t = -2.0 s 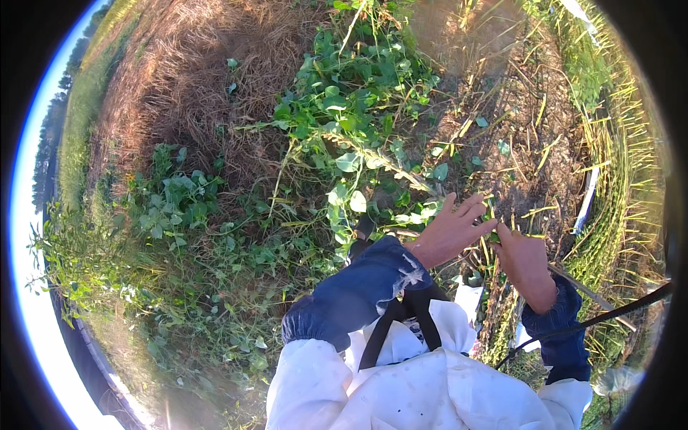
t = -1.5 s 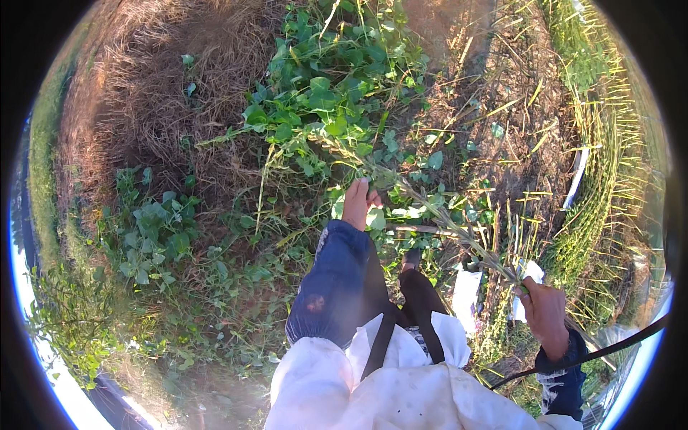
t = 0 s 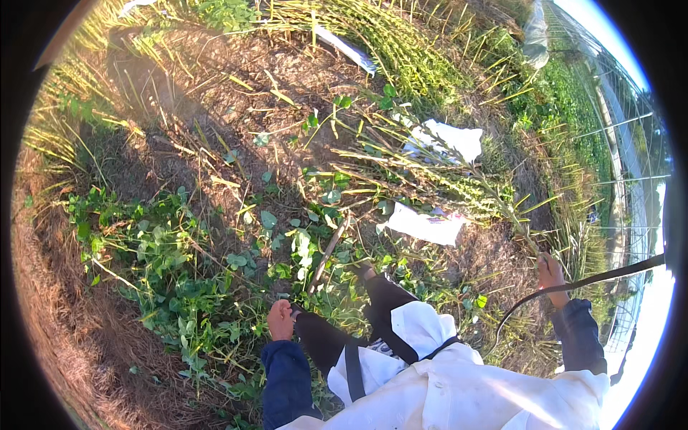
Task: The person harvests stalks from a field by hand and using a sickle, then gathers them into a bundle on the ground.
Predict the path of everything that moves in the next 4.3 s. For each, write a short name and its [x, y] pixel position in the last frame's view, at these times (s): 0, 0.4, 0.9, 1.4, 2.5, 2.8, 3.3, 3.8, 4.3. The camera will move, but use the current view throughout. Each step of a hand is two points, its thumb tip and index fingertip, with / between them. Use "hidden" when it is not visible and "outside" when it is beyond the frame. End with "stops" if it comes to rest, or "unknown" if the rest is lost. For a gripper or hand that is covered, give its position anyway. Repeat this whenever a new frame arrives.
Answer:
long sesame stalk with pods: [473, 178] [444, 190] [387, 189] [400, 200] [315, 214] [315, 249] [264, 161] [244, 176] [281, 288]
left hand: [283, 307]/[286, 301] [343, 194]/[345, 195] [299, 127]/[309, 127] [375, 164]/[373, 164] [163, 256]/[163, 238] [190, 285]/[195, 274] [220, 337]/[214, 335] [176, 369]/[178, 364] [119, 413]/[117, 409]
right hand: [539, 259]/[538, 257] [527, 304]/[521, 311] [508, 309]/[500, 318] [446, 225]/[429, 202] [356, 211]/[362, 195] [398, 198]/[400, 187] [351, 156]/[345, 147] [364, 157]/[369, 151] [387, 214]/[390, 203]

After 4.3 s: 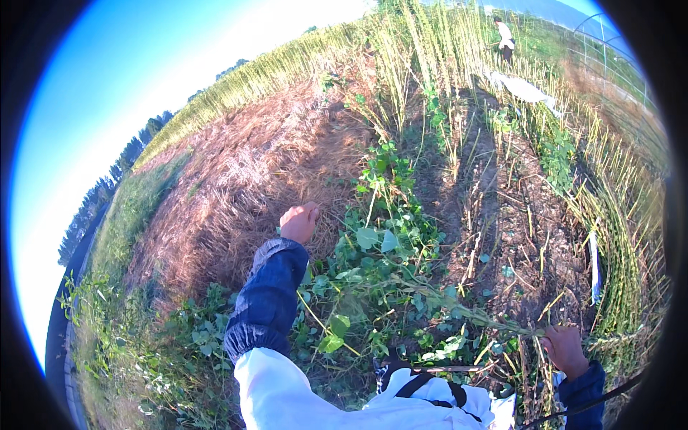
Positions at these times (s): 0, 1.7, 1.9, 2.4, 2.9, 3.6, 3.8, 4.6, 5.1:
long sesame stalk with pods: [473, 315] [501, 279] [503, 282] [507, 273] [475, 298] [468, 337] [488, 317] hidden [548, 415]
leafy green vine: hidden [440, 258] [448, 256] [448, 238] [423, 285] [404, 298] [387, 286] [387, 325] [379, 357]
left hand: [317, 212]/[316, 211] [417, 242]/[411, 222] [441, 242]/[450, 227] [449, 254]/[451, 242] [420, 262]/[424, 253] [404, 273]/[410, 264] [358, 233]/[355, 234] [368, 301]/[366, 303] [357, 345]/[355, 346]
right hand: [544, 337]/[549, 335] [544, 321]/[550, 321] [541, 330]/[542, 331] [541, 329]/[546, 334] [529, 349]/[537, 350] [509, 371]/[518, 367] [542, 358]/[549, 358] unknown

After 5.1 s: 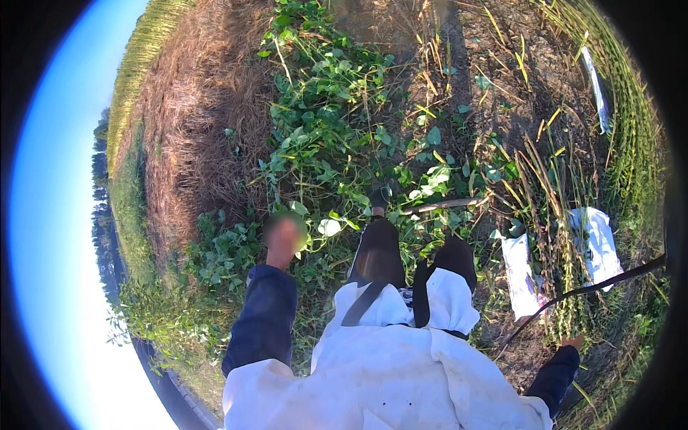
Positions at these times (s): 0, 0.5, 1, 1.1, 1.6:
leafy green vine: [326, 226] [228, 219] hidden hidden hidden
short thin sesame stalk: hidden [347, 243] [347, 243] [347, 243] [280, 196]
left hand: [295, 222]/[294, 223] [168, 242]/[166, 244] [305, 220]/[301, 218] [307, 222]/[302, 220] [269, 215]/[268, 219]
right hand: [580, 327]/[581, 325] [529, 232]/[529, 235] [474, 223]/[478, 228] [466, 224]/[471, 229] [427, 197]/[428, 202]

